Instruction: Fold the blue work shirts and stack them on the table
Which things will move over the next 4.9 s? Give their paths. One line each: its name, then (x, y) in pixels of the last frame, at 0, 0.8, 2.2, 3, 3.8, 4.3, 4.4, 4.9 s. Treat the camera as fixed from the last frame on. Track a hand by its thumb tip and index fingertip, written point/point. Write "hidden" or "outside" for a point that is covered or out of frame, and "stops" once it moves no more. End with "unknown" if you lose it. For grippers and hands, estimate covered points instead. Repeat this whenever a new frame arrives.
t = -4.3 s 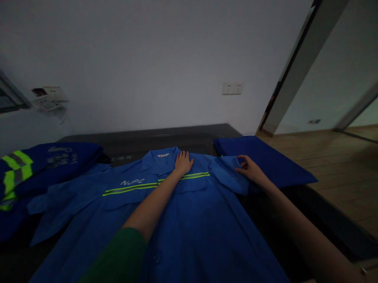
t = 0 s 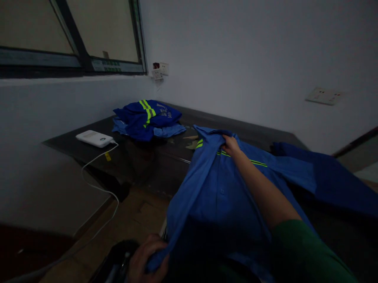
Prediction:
left hand: (163, 250)/(166, 246) (192, 255)/(205, 249) (176, 235)/(175, 231) (168, 221)/(165, 219) (197, 222)/(198, 223) (186, 235)/(183, 224) (181, 239)/(186, 228) (194, 249)/(209, 241)
right hand: (220, 136)/(219, 134) (229, 149)/(232, 144) (198, 150)/(195, 152) (201, 150)/(194, 147) (216, 160)/(216, 153) (216, 157)/(215, 153) (217, 154)/(215, 151) (219, 161)/(215, 156)

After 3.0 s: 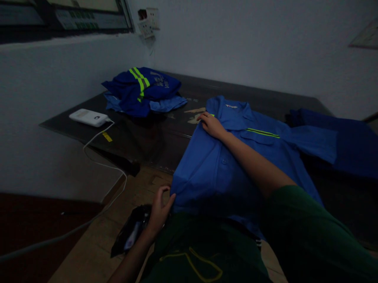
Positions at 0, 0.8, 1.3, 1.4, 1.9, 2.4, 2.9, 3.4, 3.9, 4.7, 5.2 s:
left hand: (173, 193)/(171, 191) (202, 193)/(203, 194) (191, 204)/(187, 196) (186, 208)/(190, 199) (199, 215)/(214, 209) unknown
right hand: (204, 123)/(197, 121) (222, 134)/(222, 126) (222, 129)/(220, 126) (222, 127)/(220, 123) (224, 134)/(220, 128) (221, 135)/(220, 128) (226, 133)/(226, 124) (219, 140)/(217, 132) (219, 143)/(216, 134) (238, 126)/(238, 120) (249, 129)/(246, 127)

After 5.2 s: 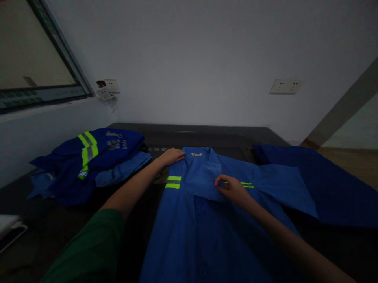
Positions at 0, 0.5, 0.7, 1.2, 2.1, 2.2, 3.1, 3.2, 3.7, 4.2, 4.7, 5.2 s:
left hand: (184, 158)/(183, 159) (187, 167)/(186, 160) (189, 171)/(186, 161) (189, 168)/(185, 160) (187, 179)/(189, 171) (186, 181)/(188, 173) (192, 205)/(192, 196) (193, 203)/(192, 198) (193, 201)/(193, 198) (193, 202)/(195, 181) (185, 192)/(193, 182) (179, 185)/(188, 175)
right hand: (219, 189)/(215, 187) (214, 167)/(217, 164) (214, 169)/(216, 166) (217, 170)/(216, 162) (194, 198)/(186, 192) (193, 195)/(186, 191) (197, 202)/(195, 200) (199, 206)/(198, 204) (199, 209)/(194, 209) (191, 197)/(193, 196) (187, 198)/(193, 198) (178, 196)/(182, 191)

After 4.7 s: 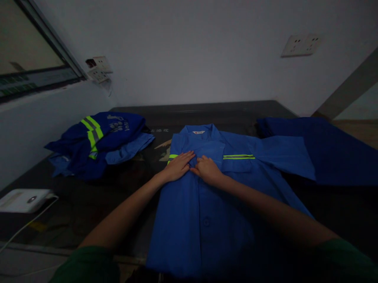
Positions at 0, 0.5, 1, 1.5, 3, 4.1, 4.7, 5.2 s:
light blue short-sleeved work shirt: (205, 198) (204, 199) (204, 198) (204, 198) (203, 197) (205, 195) (205, 205) (218, 215)
left hand: (189, 165)/(196, 156) (182, 159)/(191, 150) (185, 161)/(193, 154) (193, 163)/(196, 154) (187, 141)/(180, 135) (188, 139)/(181, 134) (294, 180)/(306, 162) (285, 144)/(284, 140)
right hand: (191, 169)/(196, 170) (182, 169)/(186, 165) (191, 175)/(190, 168) (196, 177)/(200, 172) (195, 189)/(189, 173) outside/(359, 278) outside outside

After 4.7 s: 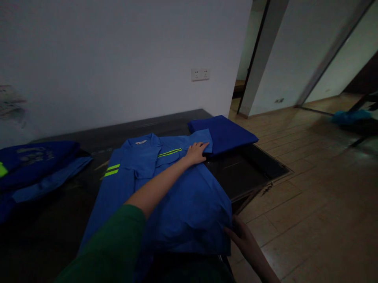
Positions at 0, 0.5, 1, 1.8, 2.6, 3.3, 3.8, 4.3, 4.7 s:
light blue short-sleeved work shirt: (139, 198) (149, 200) (139, 198) (130, 201) (136, 199) (142, 201) (144, 199) (145, 197) (140, 192)
left hand: (204, 156)/(207, 143) (192, 135)/(193, 133) (139, 127)/(138, 125) (109, 165)/(106, 155) (155, 259)/(162, 254) (153, 253)/(157, 248) unknown
right hand: (225, 226)/(221, 216) (228, 244)/(223, 232) outside/(180, 280) outside (183, 237)/(185, 238) (189, 253)/(188, 247) (166, 142)/(158, 138) (158, 139)/(153, 141) (155, 137)/(157, 139)

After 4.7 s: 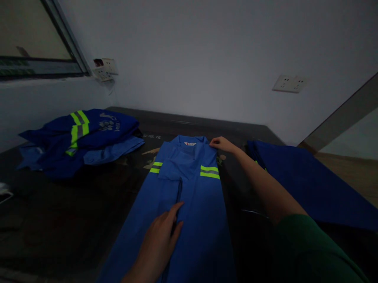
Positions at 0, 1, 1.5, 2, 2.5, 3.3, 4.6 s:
left hand: (180, 223)/(183, 204) (163, 169)/(163, 162) (224, 224)/(231, 203) unknown
right hand: (209, 146)/(209, 148) (208, 149)/(207, 147) (208, 157)/(208, 152) (216, 143)/(216, 139) (204, 156)/(207, 151) (190, 185)/(186, 186) (191, 176)/(188, 166)

